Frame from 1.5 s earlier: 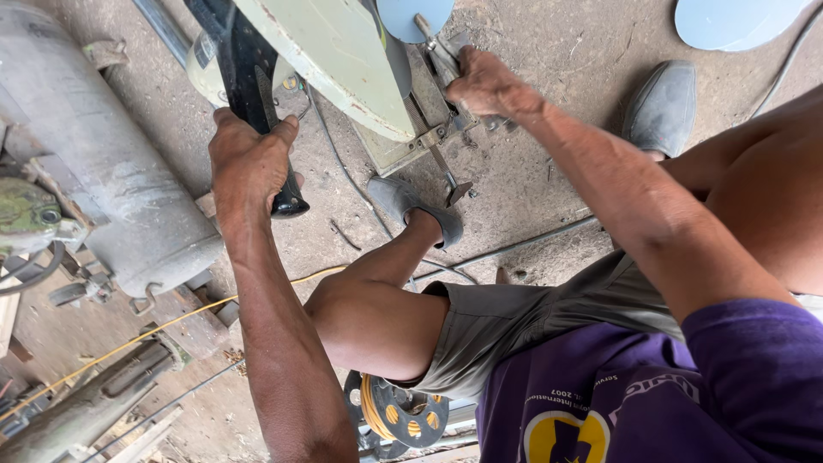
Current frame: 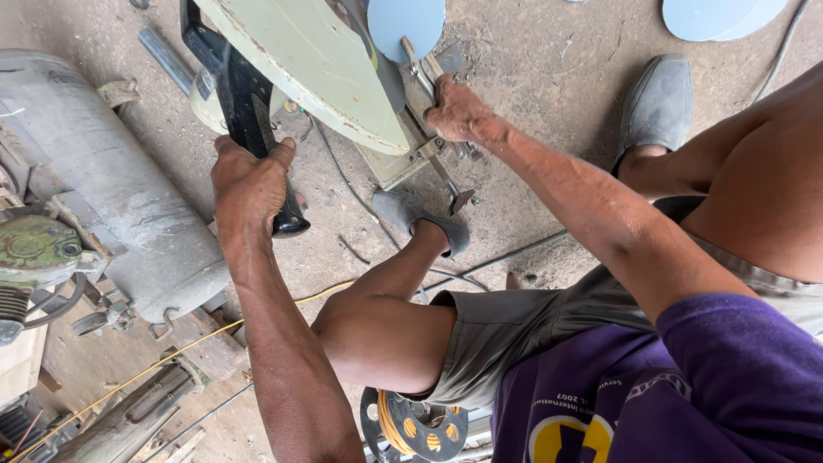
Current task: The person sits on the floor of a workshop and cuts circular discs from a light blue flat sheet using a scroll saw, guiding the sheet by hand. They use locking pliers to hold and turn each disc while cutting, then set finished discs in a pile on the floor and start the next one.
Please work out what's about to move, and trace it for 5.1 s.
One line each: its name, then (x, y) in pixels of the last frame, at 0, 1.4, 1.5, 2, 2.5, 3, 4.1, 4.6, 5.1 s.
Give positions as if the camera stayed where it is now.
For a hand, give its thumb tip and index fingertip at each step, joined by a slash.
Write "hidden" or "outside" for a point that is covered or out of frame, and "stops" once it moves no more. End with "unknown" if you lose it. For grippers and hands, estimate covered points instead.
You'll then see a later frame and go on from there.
light blue disc: (406, 23) (415, 39) (416, 40) (424, 25) (409, 24) (414, 35) (411, 44) (415, 41) (414, 38)
metal locking pliers: (424, 80) (456, 77) (460, 77) (477, 49) (451, 51) (453, 52) (452, 43) (462, 34) (461, 37)
right hand: (439, 118)/(438, 95) (485, 108)/(479, 87) (491, 107)/(481, 86) (503, 68)/(499, 57) (475, 72)/(460, 53) (491, 73)/(471, 51) (460, 43)/(464, 40) (460, 29)/(467, 33) (466, 29)/(471, 28)

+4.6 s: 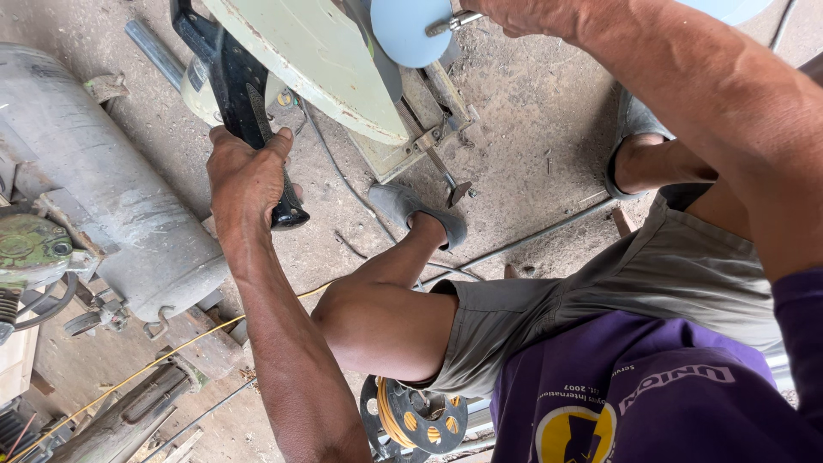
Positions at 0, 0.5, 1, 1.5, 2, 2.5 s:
light blue disc: (411, 27) (411, 24) (402, 17) (395, 5) (399, 13) (403, 20)
right hand: (457, 14)/(464, 18) (462, 15)/(468, 13) (457, 5)/(464, 12) (474, 23)/outside (490, 28)/(460, 2) (480, 22)/(467, 6)

